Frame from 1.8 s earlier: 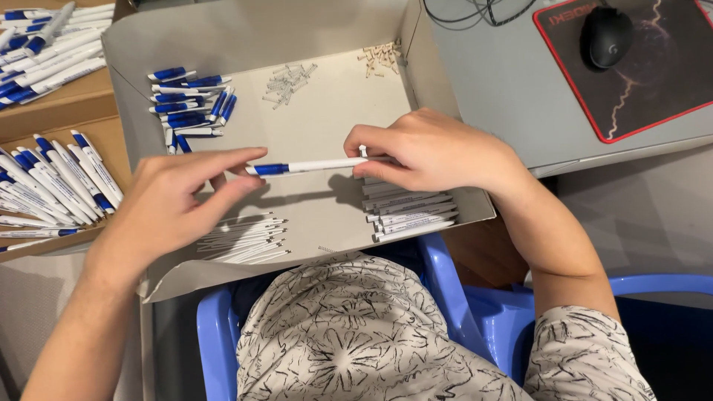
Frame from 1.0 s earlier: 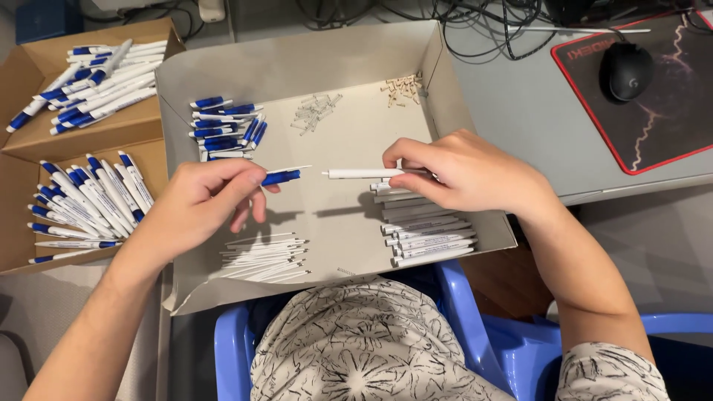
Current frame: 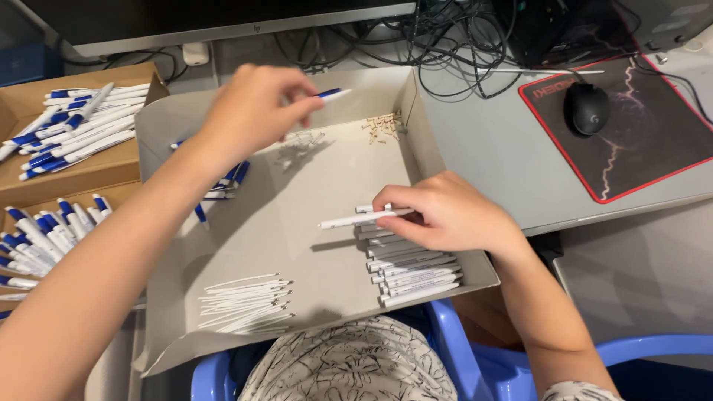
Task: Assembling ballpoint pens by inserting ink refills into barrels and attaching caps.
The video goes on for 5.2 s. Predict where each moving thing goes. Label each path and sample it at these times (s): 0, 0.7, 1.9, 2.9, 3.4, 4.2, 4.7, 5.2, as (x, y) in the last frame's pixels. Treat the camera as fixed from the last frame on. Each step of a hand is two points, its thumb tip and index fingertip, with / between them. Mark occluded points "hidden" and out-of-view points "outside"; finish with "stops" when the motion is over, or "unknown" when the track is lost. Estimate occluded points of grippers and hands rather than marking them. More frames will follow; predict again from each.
white pen barrel: (365, 218) (365, 219) (367, 218) (368, 213) (370, 201) (341, 219) (368, 210) (395, 242)
blue pen cap with white clip: (328, 95) (370, 127) (381, 110) hidden hidden hidden hidden hidden
thin white ink refill: hidden hidden hidden hidden hidden (291, 232) (279, 230) (260, 242)
small metal spring: hidden hidden hidden hidden hidden hidden (319, 216) (294, 229)
left hand: (320, 103)/(315, 115) (360, 110)/(354, 120) (379, 106)/(391, 100) (187, 142)/(186, 142) (252, 186)/(260, 164) (274, 241)/(286, 234) (228, 256)/(240, 242) (211, 268)/(221, 257)
right hand: (384, 219)/(383, 216) (388, 216)/(386, 218) (390, 214)/(384, 216) (387, 210)/(380, 213) (392, 201)/(379, 202) (367, 217)/(355, 215) (396, 209)/(382, 207) (415, 241)/(407, 233)

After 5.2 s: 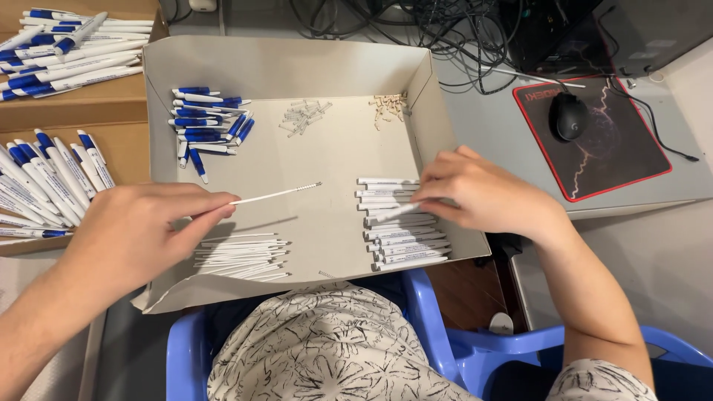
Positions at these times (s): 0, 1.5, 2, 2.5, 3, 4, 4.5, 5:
thin white ink refill: (274, 195) (300, 223) (252, 237) hidden hidden hidden hidden hidden
white pen barrel: (102, 169) (102, 169) (102, 169) (102, 169) (102, 169) (141, 139) (134, 172) (242, 141)
left hand: (225, 215)/(233, 206) (262, 235)/(259, 242) (187, 233)/(187, 248) (222, 244)/(196, 244) (82, 160)/(83, 148) (146, 192)/(146, 166) (115, 158)/(114, 147) (191, 147)/(197, 139)
right hand: (422, 211)/(414, 204) (338, 213)/(355, 212) (345, 120)/(353, 134) (332, 102)/(338, 99) (385, 144)/(385, 145) (384, 145)/(385, 145) (386, 145)/(386, 147) (373, 148)/(366, 139)

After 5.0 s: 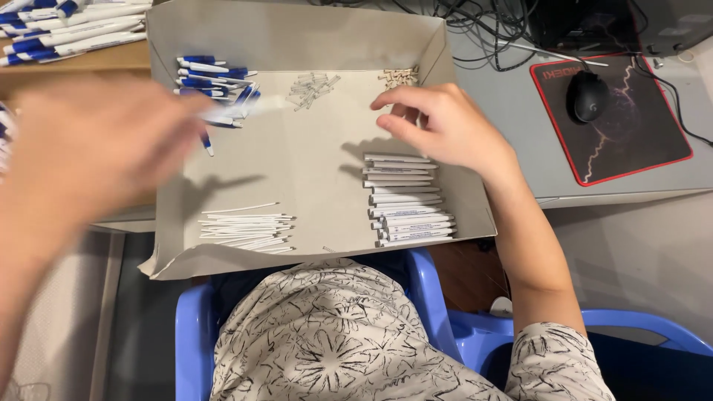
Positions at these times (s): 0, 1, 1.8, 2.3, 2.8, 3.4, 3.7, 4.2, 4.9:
white pen barrel: (245, 109) (366, 154) (369, 175) (356, 168) (350, 167) (353, 170) (356, 163) (354, 168) (351, 168)
blue pen cap with white clip: hidden (317, 159) (332, 198) (311, 179) (306, 168) (304, 170) (298, 159) stops
left hand: (194, 116)/(200, 107) (295, 173)/(301, 147) (288, 165)/(288, 171) (294, 188)/(289, 179) (285, 178)/(282, 180) (293, 179)/(306, 171) (288, 167)/(305, 161) (293, 174)/(308, 155) (283, 170)/(298, 164)
right hand: (381, 123)/(374, 114) (385, 152)/(393, 163) (381, 166)/(377, 165) (380, 153)/(374, 162) (378, 152)/(387, 169) (382, 154)/(393, 178) (381, 162)/(391, 172) (383, 157)/(403, 184) (389, 155)/(403, 180)

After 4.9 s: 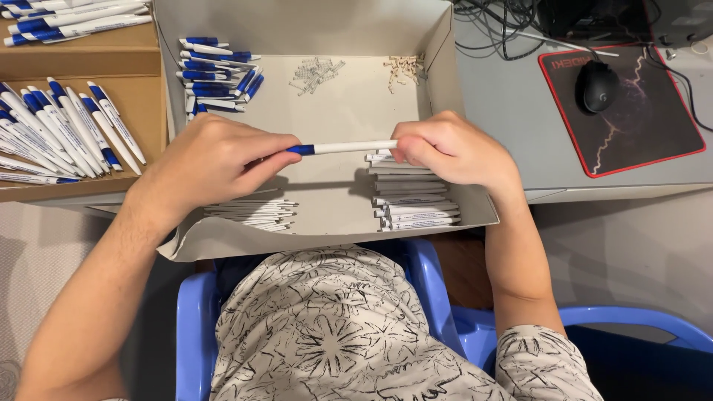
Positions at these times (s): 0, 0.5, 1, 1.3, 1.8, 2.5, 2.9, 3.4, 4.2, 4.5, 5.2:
white pen barrel: (356, 146) (337, 157) (345, 156) (345, 154) (346, 155) (346, 156) (347, 157) stops
blue pen cap with white clip: (299, 149) (277, 163) (286, 160) (287, 160) (289, 161) (287, 161) (289, 162) stops
left hand: (288, 153)/(303, 147) (267, 166)/(273, 168) (277, 165)/(285, 167) stops
right hand: (395, 139)/(409, 165) (388, 154)/(392, 161) (389, 147)/(395, 166) (385, 154)/(391, 159) (385, 155)/(391, 153) (385, 154)/(385, 153) (385, 158)/(388, 154) (385, 160)/(388, 154) (386, 157)/(390, 161) (386, 161)/(384, 155) (388, 155)/(388, 160)

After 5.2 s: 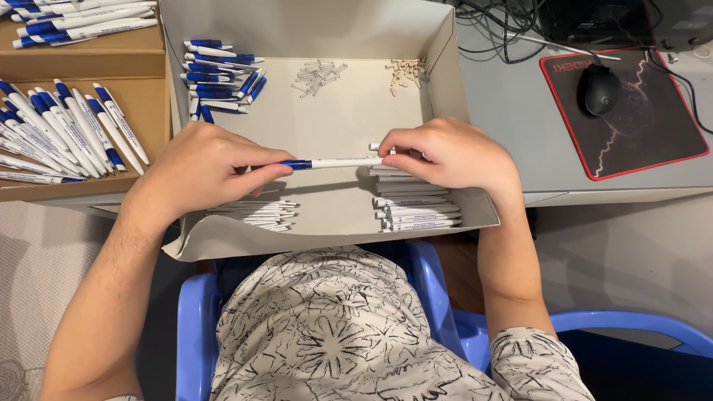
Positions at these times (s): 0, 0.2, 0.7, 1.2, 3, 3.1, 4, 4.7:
blue pen cap with white clip: (295, 165) (296, 165) (296, 166) (299, 171) hidden (411, 28) hidden hidden
right hand: (390, 156)/(390, 161) (389, 161)/(387, 158) (387, 166)/(392, 165) (389, 167)/(396, 170) (395, 167)/(400, 169) (396, 166)/(402, 169) (397, 166)/(403, 170) (392, 161)/(398, 165)

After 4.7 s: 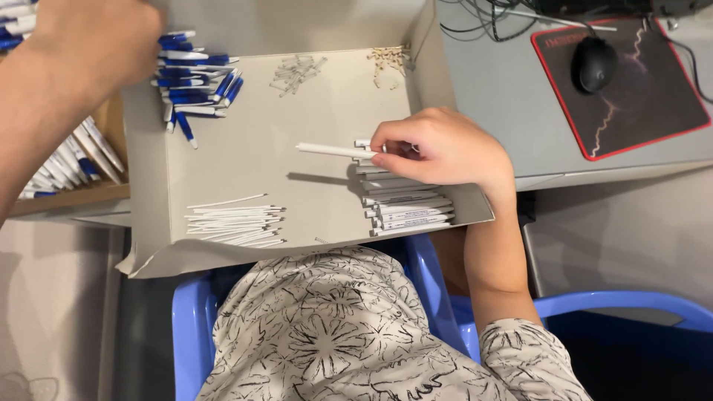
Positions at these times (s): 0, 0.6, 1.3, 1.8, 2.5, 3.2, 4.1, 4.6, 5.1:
white pen barrel: (342, 151) (345, 146) (347, 135) (354, 126) (379, 144) hidden hidden hidden hidden
thin white ink refill: hidden hidden hidden (288, 141) (266, 171) (274, 171) (254, 185) (235, 216) hidden
left hand: (120, 43)/(132, 50) (134, 54)/(145, 80) (292, 149)/(303, 145) (239, 150)/(251, 153) (219, 190)/(232, 182) (227, 189)/(236, 188) (197, 188)/(183, 214) (202, 222)/(189, 229) (64, 112)/(64, 105)
right hand: (378, 156)/(385, 159) (381, 147)/(382, 150) (385, 127)/(387, 132) (398, 117)/(399, 126) (415, 130)/(411, 135) (428, 206)/(420, 193) (316, 103)/(322, 108) (303, 34)/(305, 46) (327, 92)/(333, 85)

